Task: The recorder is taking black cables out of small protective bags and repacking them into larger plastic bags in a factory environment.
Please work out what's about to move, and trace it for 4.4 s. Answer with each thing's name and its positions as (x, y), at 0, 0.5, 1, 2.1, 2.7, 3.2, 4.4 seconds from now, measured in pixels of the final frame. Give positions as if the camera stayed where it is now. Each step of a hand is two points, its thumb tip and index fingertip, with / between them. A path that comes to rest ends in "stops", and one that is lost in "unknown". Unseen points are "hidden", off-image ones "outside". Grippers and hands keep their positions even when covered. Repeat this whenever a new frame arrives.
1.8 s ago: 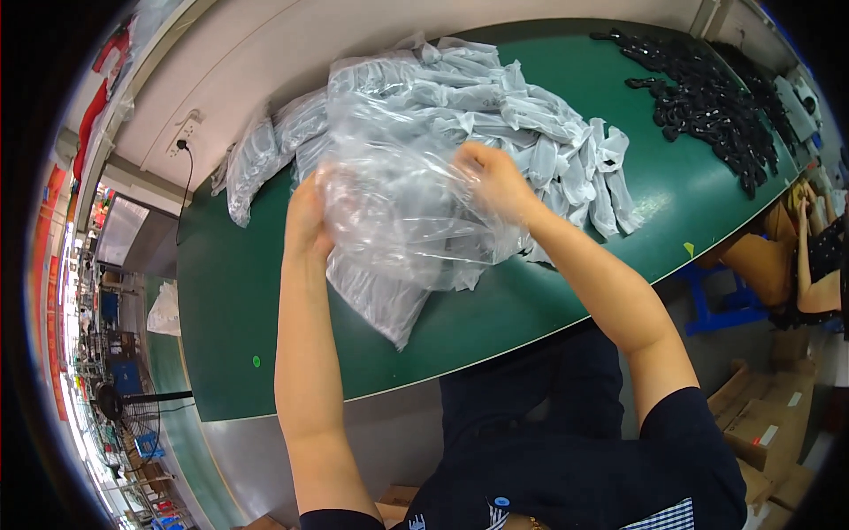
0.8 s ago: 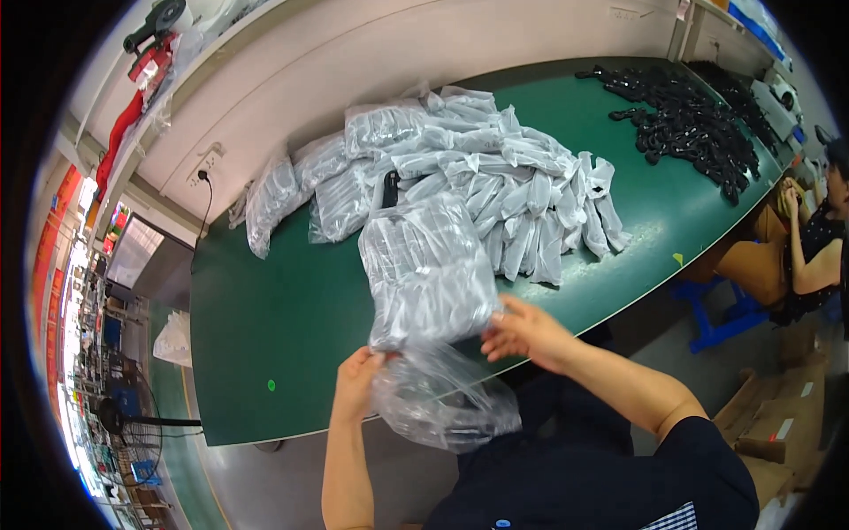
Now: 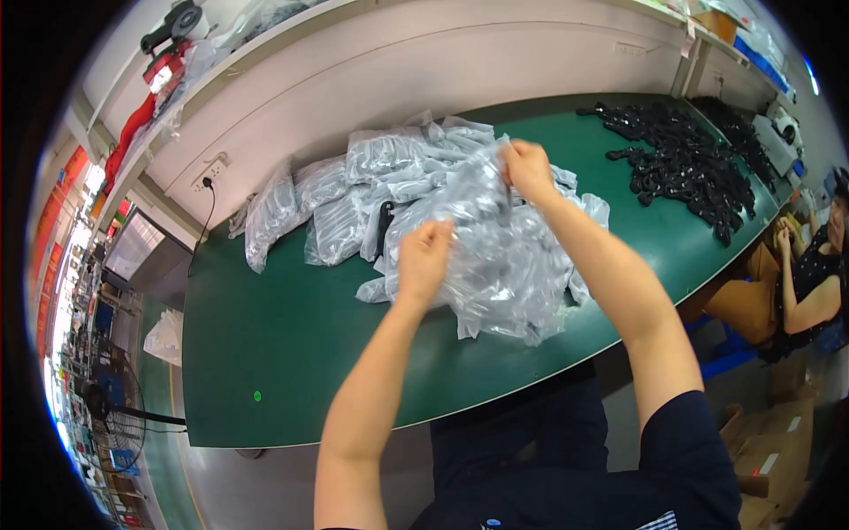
large clear plastic bag: (488, 252) (445, 130) (422, 91) (373, 314) (365, 405) (356, 455) outside
left hand: (447, 220)/(443, 244) (351, 84)/(369, 96) (314, 56)/(327, 59) (272, 244)/(292, 247) (352, 441)/(357, 434) (402, 497)/(372, 505) outside
right hand: (502, 146)/(499, 163) (443, 12)/(448, 28) (447, 0)/(440, 10) (325, 308)/(300, 249) (341, 398)/(320, 376) (355, 457)/(355, 464) (284, 404)/(272, 375)

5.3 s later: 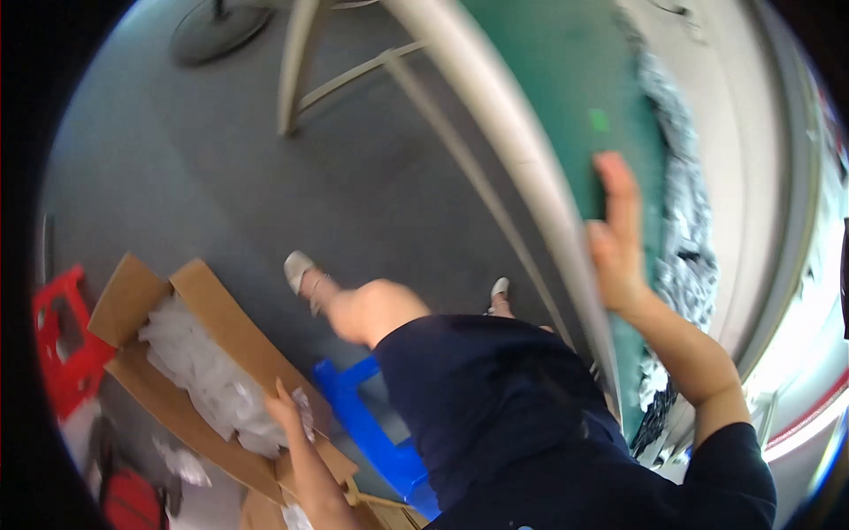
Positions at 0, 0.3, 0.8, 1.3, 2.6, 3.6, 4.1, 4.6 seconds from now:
open cardboard box of empty sleeves: (212, 378) (278, 291) (290, 325) (407, 349) stops
bunch of small white protective bags: hidden hidden hidden hidden (696, 308) (671, 312) (657, 355) (630, 388)
coiled black cable: hidden hidden hidden hidden (626, 351) (657, 341) stops
left hand: (276, 378)/(268, 379) (323, 345)/(309, 335) (315, 311)/(310, 294) (464, 338)/(463, 329) (712, 301)/(709, 292) (701, 288)/(688, 281) (685, 329)/(682, 318) (654, 371)/(640, 367)
right hand: (590, 227)/(604, 162) (556, 229)/(599, 162) (563, 215)/(592, 150) (651, 325)/(666, 310) (644, 370)/(649, 360) (695, 332)/(694, 327) (677, 336)/(677, 332) (675, 342)/(676, 340)

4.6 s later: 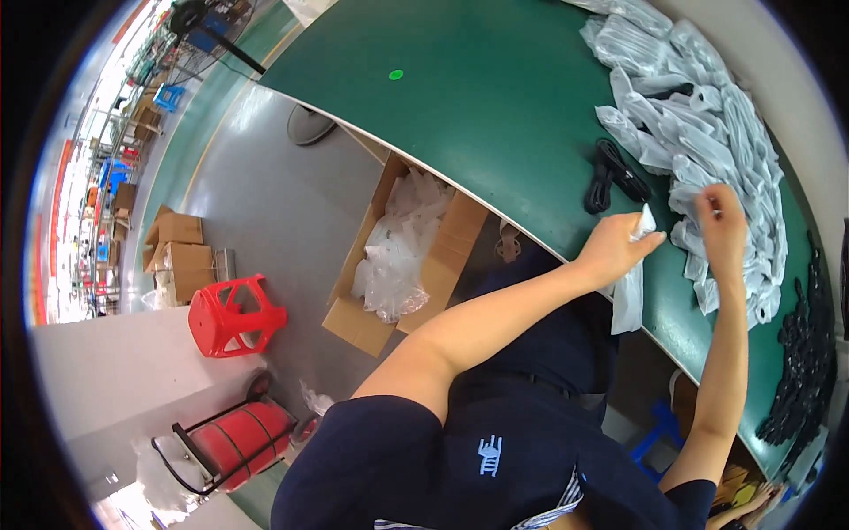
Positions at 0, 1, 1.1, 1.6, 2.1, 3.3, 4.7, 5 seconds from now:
bunch of small white protective bags: (631, 272) (593, 209) (596, 208) (596, 223) (637, 164) (614, 138) (621, 179) (614, 187)
left hand: (661, 240)/(642, 241) (589, 155)/(586, 168) (588, 154)/(588, 169) (602, 158)/(601, 177) (647, 106)/(644, 105) (607, 71)/(610, 73) (629, 129)/(622, 115) (618, 130)/(613, 124)
right hand: (701, 199)/(704, 198) (649, 160)/(649, 146) (651, 149)/(652, 141) (648, 147)/(649, 141) (668, 117)/(668, 114) (721, 200)/(728, 185) (756, 198)/(759, 180) (747, 188)/(754, 179)

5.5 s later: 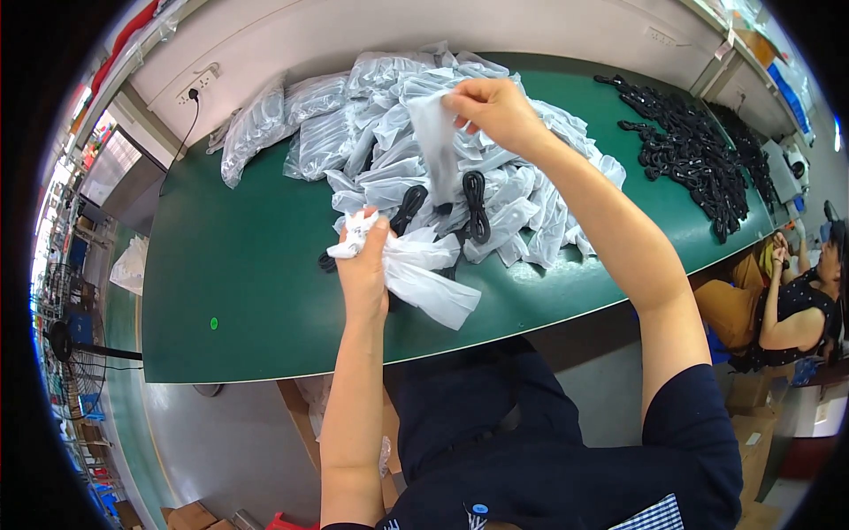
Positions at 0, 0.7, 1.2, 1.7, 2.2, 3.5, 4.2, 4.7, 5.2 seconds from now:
bunch of small white protective bags: (409, 268) (369, 243) (390, 240) (367, 250) (383, 224) (233, 216) (268, 254) (258, 267) (285, 229)
left hand: (385, 221)/(372, 207) (334, 208)/(331, 202) (366, 207)/(362, 193) (334, 218)/(330, 208) (359, 198)/(353, 187) (186, 183)/(191, 181) (257, 204)/(254, 190) (234, 226)/(236, 225) (267, 179)/(264, 168)
right hand: (447, 105)/(448, 114) (484, 136)/(482, 124) (390, 154)/(388, 148) (425, 83)/(426, 83) (368, 146)/(358, 144) (372, 189)/(369, 187) (263, 174)/(269, 182) (317, 149)/(330, 145) (273, 150)/(273, 157)

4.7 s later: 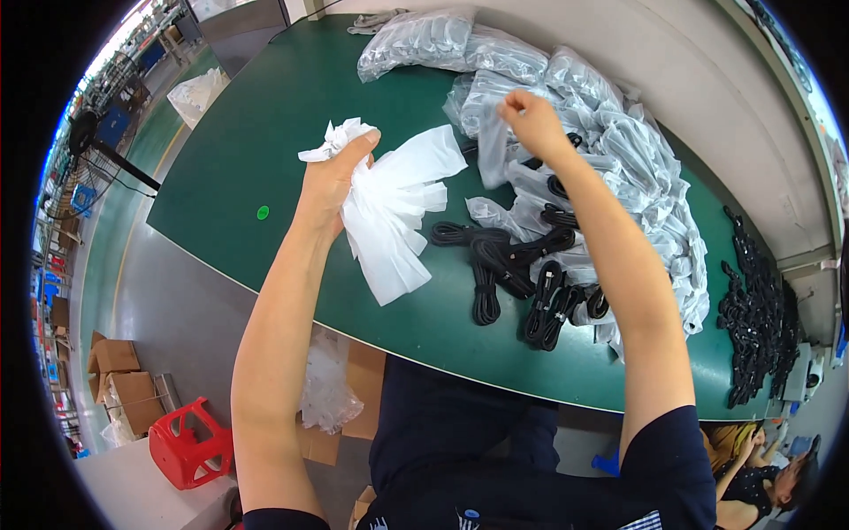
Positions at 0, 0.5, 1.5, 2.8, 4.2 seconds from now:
large clear plastic bag: (332, 404) (332, 404) (332, 404) (332, 404) (324, 424)
bunch of small white protective bags: (385, 205) (442, 183) (411, 248) (282, 367) (248, 351)
left hand: (371, 134)/(370, 131) (455, 114)/(449, 96) (402, 172)/(403, 151) (321, 354)/(314, 351) (323, 432)/(320, 427)
right hand: (496, 112)/(506, 116) (478, 87)/(468, 93) (518, 141)/(520, 142) (302, 304)/(272, 276) (304, 300)/(274, 275)

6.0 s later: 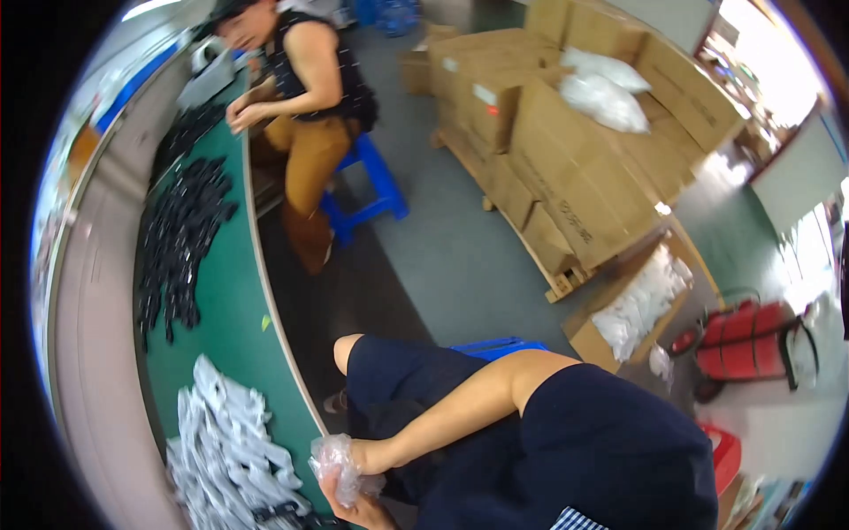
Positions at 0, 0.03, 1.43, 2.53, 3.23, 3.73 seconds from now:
large clear plastic bag: (340, 466) (343, 459) (558, 63) hidden hidden hidden
stuffed white plastic bag: (604, 102) (604, 102) (600, 75) (503, 167) (404, 240) (417, 237)
left hand: (348, 478)/(321, 466) (344, 471)/(321, 456) (396, 395)/(392, 391) (402, 210)/(391, 199) (415, 278)/(409, 261) (421, 255)/(407, 243)
right hand: (328, 477)/(324, 474) (335, 467)/(324, 452) (569, 74)/(574, 56) (458, 217)/(445, 187) (433, 271)/(428, 280) (438, 248)/(431, 219)

